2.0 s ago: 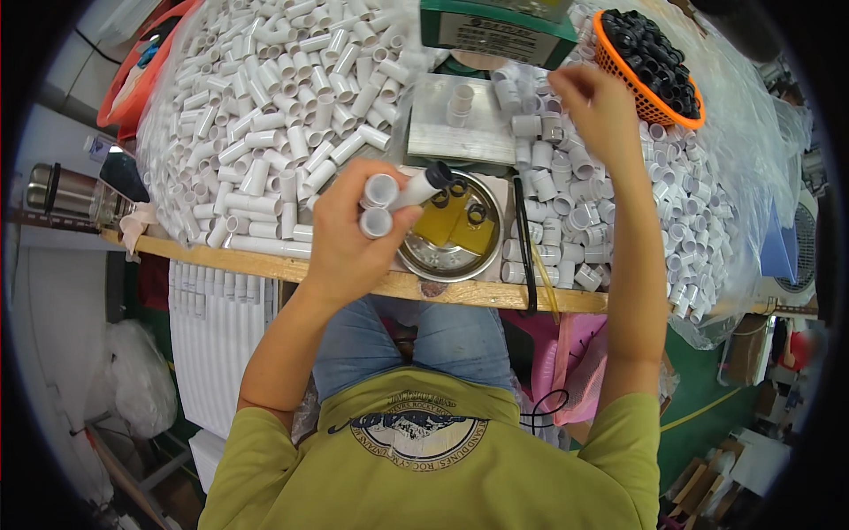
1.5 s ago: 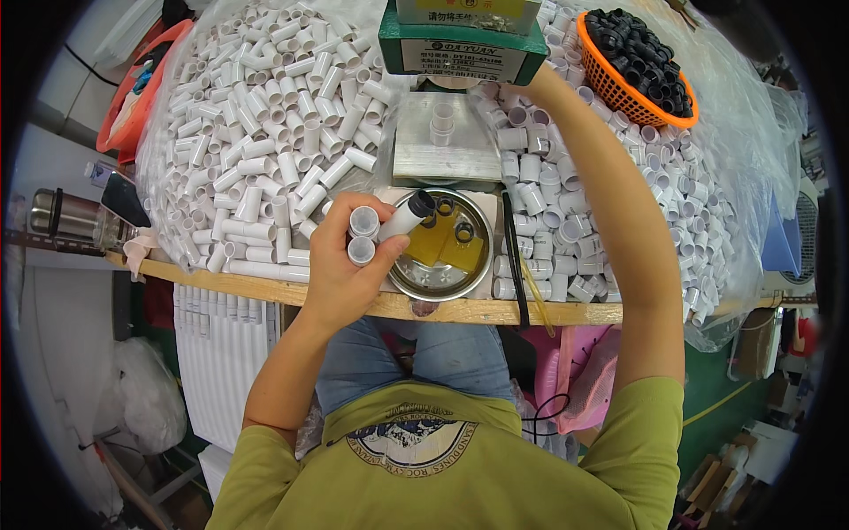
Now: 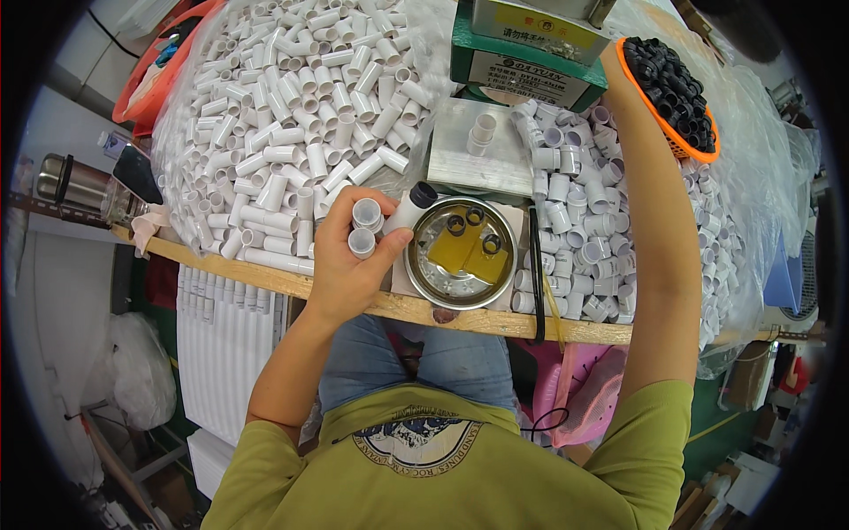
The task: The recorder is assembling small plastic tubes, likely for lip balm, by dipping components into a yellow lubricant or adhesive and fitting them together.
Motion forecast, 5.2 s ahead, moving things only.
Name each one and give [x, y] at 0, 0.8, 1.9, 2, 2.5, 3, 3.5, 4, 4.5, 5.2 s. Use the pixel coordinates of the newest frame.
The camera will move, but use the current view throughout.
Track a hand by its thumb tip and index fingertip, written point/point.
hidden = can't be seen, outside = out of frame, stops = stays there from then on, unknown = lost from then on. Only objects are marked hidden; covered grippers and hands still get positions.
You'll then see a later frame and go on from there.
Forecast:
bunch of white plastic tubes: [378, 220] [361, 218] [377, 243] [379, 245] [407, 232] [488, 234] [474, 109] [426, 274] [385, 385] [350, 353]
right hand: [570, 50]/[561, 41] [555, 69]/[555, 51] [573, 183]/[580, 170] [572, 175]/[580, 157] [589, 145]/[595, 118] [524, 242]/[500, 212] [489, 147]/[502, 129] [472, 290]/[465, 264] [427, 423]/[410, 411] [468, 330]/[472, 296]

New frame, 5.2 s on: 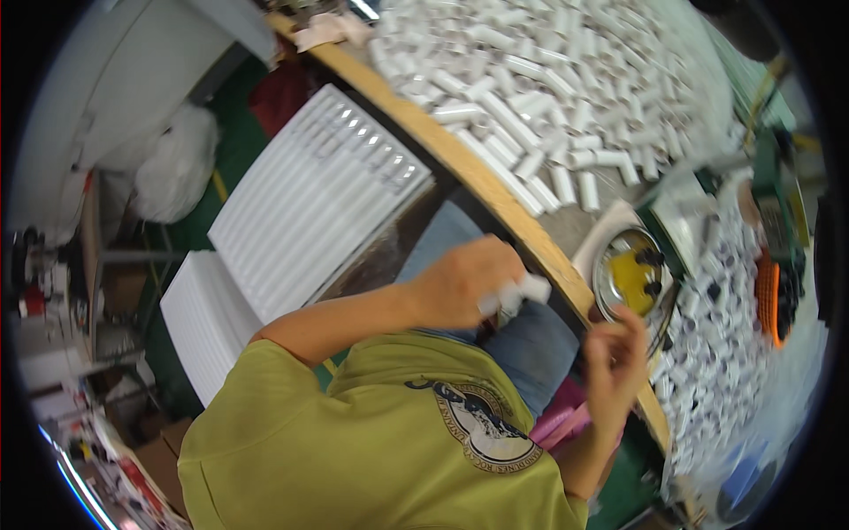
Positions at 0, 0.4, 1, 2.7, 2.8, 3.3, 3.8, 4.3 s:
bunch of white plastic tubes: [515, 294] [329, 167] [346, 168] stops
white plastic tube: hidden hidden hidden [653, 282] [655, 282] [669, 286] [696, 197] [683, 204]
black plastic insert: [666, 337] [666, 337] [678, 335] [682, 294] [683, 294] [694, 302] hidden hidden
short white plastic sleeve: hidden hidden hidden [715, 334] [715, 335] [697, 306] [704, 206] [686, 252]
left hand: [500, 286]/[508, 272] [332, 177]/[321, 155] [351, 171]/[320, 149] [648, 294]/[657, 279] [649, 294]/[658, 278] [658, 296]/[671, 272] [684, 201]/[694, 170] [697, 245]/[696, 226]
right hand: [602, 337]/[622, 313] [672, 348]/[684, 337] [677, 350]/[691, 335] [701, 322]/[714, 329] [702, 321]/[715, 327] [687, 313]/[708, 290] [684, 219]/[695, 215] [665, 255]/[680, 240]

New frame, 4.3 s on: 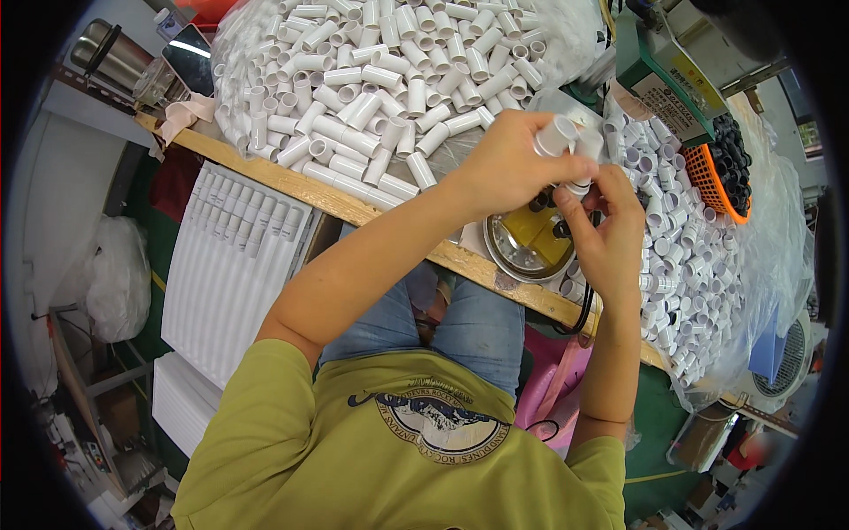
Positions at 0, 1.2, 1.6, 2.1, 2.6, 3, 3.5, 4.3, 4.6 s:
white plastic tube: [557, 136] [539, 180] [479, 118] [526, 232] [538, 305] [531, 204] [496, 134] [505, 273] [491, 210]
black plastic insert: [639, 200] [639, 200] [639, 200] [639, 200] [639, 200] [639, 200] [650, 191] [560, 225] [563, 214]
short white plastic sleeve: [578, 185] [506, 264] [587, 156] [594, 124] stops
left hand: [589, 173]/[585, 153] [562, 207]/[539, 201] [511, 132]/[493, 139] [524, 252]/[537, 238] [519, 332]/[533, 319] [512, 223]/[534, 187] [486, 132]/[495, 118] [520, 242]/[545, 213] [533, 234]/[539, 202]
right hand: [562, 196]/[575, 173] [485, 282]/[494, 241] [568, 179]/[581, 160] [573, 225]/[578, 197] [539, 315]/[556, 293] [596, 239]/[603, 225] [647, 196]/[657, 196] [560, 238]/[556, 227] [652, 238]/[662, 211]

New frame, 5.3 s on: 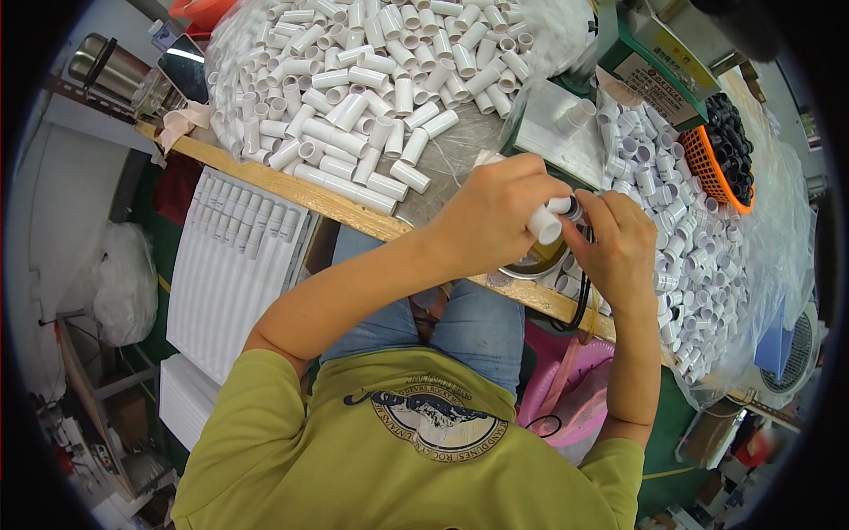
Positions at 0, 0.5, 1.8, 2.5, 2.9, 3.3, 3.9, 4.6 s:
white plastic tube: [544, 225] [572, 109] [482, 297] [515, 316] [458, 458] [528, 300] [492, 336] [462, 238]
white plastic tube: [557, 205] [591, 122] [504, 341] [479, 401] [466, 429] [482, 408] [508, 371] [508, 240]
left hand: [552, 217]/[566, 188] [571, 120]/[570, 91] [484, 351]/[534, 316] [512, 323]/[511, 300] [460, 461]/[463, 467] [513, 305]/[529, 267] [491, 384]/[504, 373] [491, 270]/[472, 234]
right hand: [570, 221]/[584, 197] [579, 139]/[597, 140] [507, 344]/[519, 321] [522, 279]/[544, 296] [476, 482]/[490, 458] [544, 249]/[559, 266] [515, 362]/[546, 351] [507, 243]/[516, 220]

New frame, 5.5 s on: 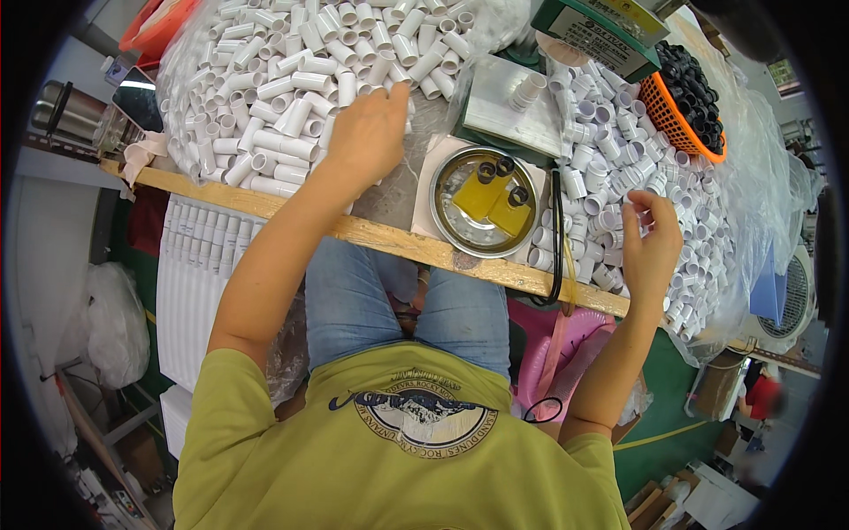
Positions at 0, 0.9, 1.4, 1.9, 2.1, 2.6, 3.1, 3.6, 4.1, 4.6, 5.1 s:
bunch of three black plastic inserts: [503, 178] [503, 178] [503, 178] [503, 178] [502, 176] [497, 171] [495, 173] [495, 175] [510, 169] [515, 192] [529, 195]
left hand: [385, 123]/[392, 101] [408, 189]/[409, 151] [410, 206]/[420, 171] [407, 202]/[419, 169] [406, 204]/[421, 167] [407, 203]/[420, 165] [408, 204]/[421, 168] stops
right hand: [629, 206]/[634, 199] [542, 208]/[542, 201] [531, 203]/[533, 198] [531, 205]/[535, 202] [532, 199]/[538, 196] [529, 172]/[529, 165] [517, 172]/[506, 164] [513, 177]/[502, 169] [529, 170]/[517, 159] [532, 194]/[524, 185] [551, 193]/[547, 186]

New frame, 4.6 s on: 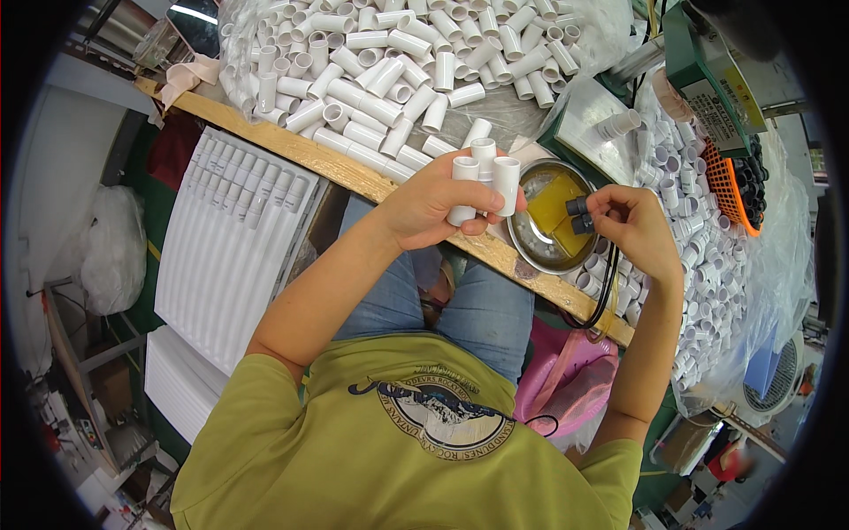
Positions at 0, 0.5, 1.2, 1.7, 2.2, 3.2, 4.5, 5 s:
bunch of three white plastic tubes: [484, 182] [485, 182] [480, 178] [475, 164] [475, 165] [472, 176] [478, 179] [505, 195]
bunch of three black plastic inserts: [582, 215] [597, 222] [675, 266] [625, 404] hidden hidden [677, 323] [712, 330]
left hand: [497, 202]/[513, 172] [496, 202]/[514, 173] [490, 194]/[510, 168] [478, 175]/[503, 156] [477, 176]/[501, 156] [484, 188]/[497, 160] [493, 196]/[504, 165] [519, 219]/[523, 182]
right hand: [597, 221]/[592, 210] [617, 226]/[614, 218] [686, 274]/[678, 260] [630, 406]/[629, 401] [630, 321]/[628, 318] [677, 315]/[678, 319] [673, 333]/[681, 326] [707, 338]/[708, 328]

